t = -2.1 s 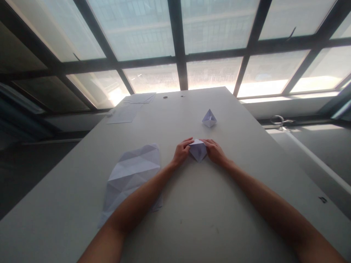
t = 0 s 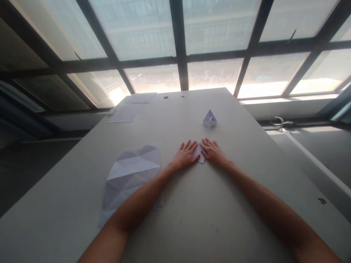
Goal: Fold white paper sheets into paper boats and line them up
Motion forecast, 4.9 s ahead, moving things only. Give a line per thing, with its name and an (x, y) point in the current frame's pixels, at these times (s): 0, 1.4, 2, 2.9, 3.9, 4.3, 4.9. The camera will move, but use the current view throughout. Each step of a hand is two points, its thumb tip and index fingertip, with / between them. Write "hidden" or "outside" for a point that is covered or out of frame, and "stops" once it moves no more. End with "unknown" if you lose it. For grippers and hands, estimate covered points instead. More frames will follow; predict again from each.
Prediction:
left hand: (200, 156)/(199, 144) (197, 152)/(198, 144) (196, 151)/(196, 146) (200, 155)/(199, 143) (195, 148)/(196, 145) (191, 147)/(192, 138) (200, 155)/(198, 143)
right hand: (202, 151)/(199, 144) (198, 155)/(194, 144) (208, 146)/(208, 144) (205, 149)/(202, 141) (204, 148)/(203, 147) (207, 146)/(204, 143) (199, 153)/(197, 143)

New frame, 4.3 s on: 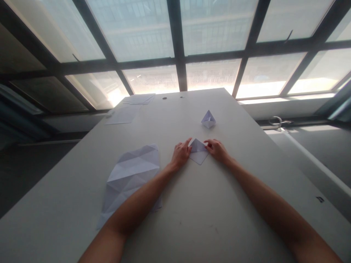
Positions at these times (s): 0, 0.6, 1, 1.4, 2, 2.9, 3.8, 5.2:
left hand: (191, 147)/(192, 138) (200, 156)/(198, 144) (198, 154)/(190, 142) (198, 154)/(194, 140) (201, 159)/(198, 144) (193, 148)/(197, 145) (196, 154)/(198, 144) (197, 153)/(199, 144)
right hand: (206, 146)/(203, 143) (199, 153)/(196, 144) (203, 148)/(206, 140) (208, 144)/(205, 137) (201, 159)/(198, 144) (204, 149)/(196, 144) (200, 153)/(198, 143) (201, 151)/(199, 143)

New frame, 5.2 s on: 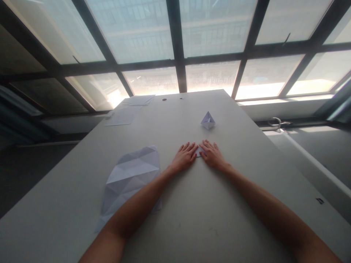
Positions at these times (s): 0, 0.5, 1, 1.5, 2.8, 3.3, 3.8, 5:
right hand: (201, 152)/(199, 144) (212, 151)/(207, 141) (208, 149)/(203, 144) (199, 154)/(196, 150) (203, 149)/(196, 146) (201, 153)/(194, 148) (200, 155)/(196, 145) (200, 155)/(197, 144)

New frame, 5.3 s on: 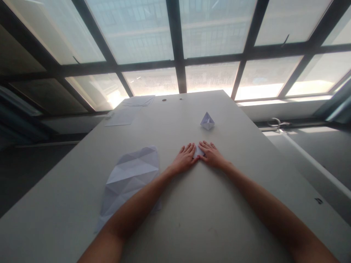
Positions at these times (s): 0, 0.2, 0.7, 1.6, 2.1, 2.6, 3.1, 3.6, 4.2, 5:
white folded paper boat: (198, 152) (198, 152) (197, 152) (198, 152) (198, 151) (196, 148) (196, 151) (198, 158) (198, 160) (196, 149)
left hand: (199, 157)/(197, 146) (197, 154)/(197, 146) (195, 153)/(194, 146) (196, 155)/(195, 147) (197, 152)/(194, 150) (199, 152)/(195, 149) (198, 151)/(196, 154) (198, 153)/(197, 160) (198, 151)/(198, 158) (184, 140)/(188, 145)
right hand: (199, 156)/(197, 145) (200, 153)/(197, 145) (198, 157)/(199, 147) (200, 153)/(202, 147) (198, 149)/(202, 150) (197, 151)/(200, 147) (197, 151)/(200, 156) (197, 150)/(202, 156) (197, 151)/(201, 156) (207, 141)/(207, 146)

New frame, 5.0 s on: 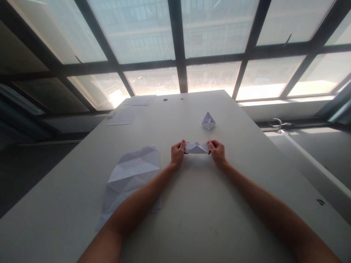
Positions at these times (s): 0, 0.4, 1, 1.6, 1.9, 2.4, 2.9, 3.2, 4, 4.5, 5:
white folded paper boat: (197, 148) (195, 144) (191, 144) (195, 152) (195, 156) (196, 156) (195, 150) (191, 147) (189, 146) (189, 146) (199, 157)
left hand: (185, 140)/(189, 145) (178, 138)/(181, 142) (189, 143)/(188, 140) (197, 151)/(197, 150) (191, 144)/(192, 146) (188, 141)/(191, 142) (194, 147)/(197, 149) (189, 143)/(190, 144) (185, 140)/(186, 140) (186, 140)/(187, 141) (197, 149)/(199, 150)
right hand: (208, 141)/(207, 146) (210, 139)/(210, 142) (205, 143)/(206, 145) (196, 154)/(201, 161) (196, 158)/(202, 162) (197, 158)/(202, 162) (194, 159)/(195, 162) (193, 158)/(196, 162) (199, 154)/(202, 160) (200, 152)/(203, 159) (197, 156)/(202, 162)

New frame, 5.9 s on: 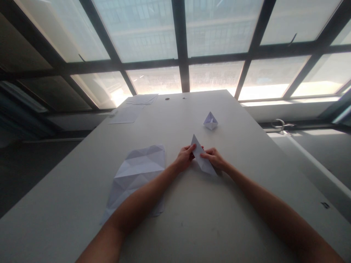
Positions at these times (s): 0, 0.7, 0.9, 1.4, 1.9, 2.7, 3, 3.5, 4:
white folded paper boat: (202, 156) (204, 149) (204, 149) (201, 148) (200, 152) stops
left hand: (196, 144)/(200, 147) (203, 151)/(201, 147) (203, 151)/(200, 147) (198, 148)/(198, 144) (200, 152)/(200, 149) stops
right hand: (201, 156)/(205, 161) (204, 147)/(206, 154) (204, 145)/(205, 155) (205, 147)/(205, 154) (203, 151)/(202, 154) (206, 151)/(206, 149) (207, 151)/(205, 146) (206, 151)/(204, 147) (206, 151)/(203, 144)

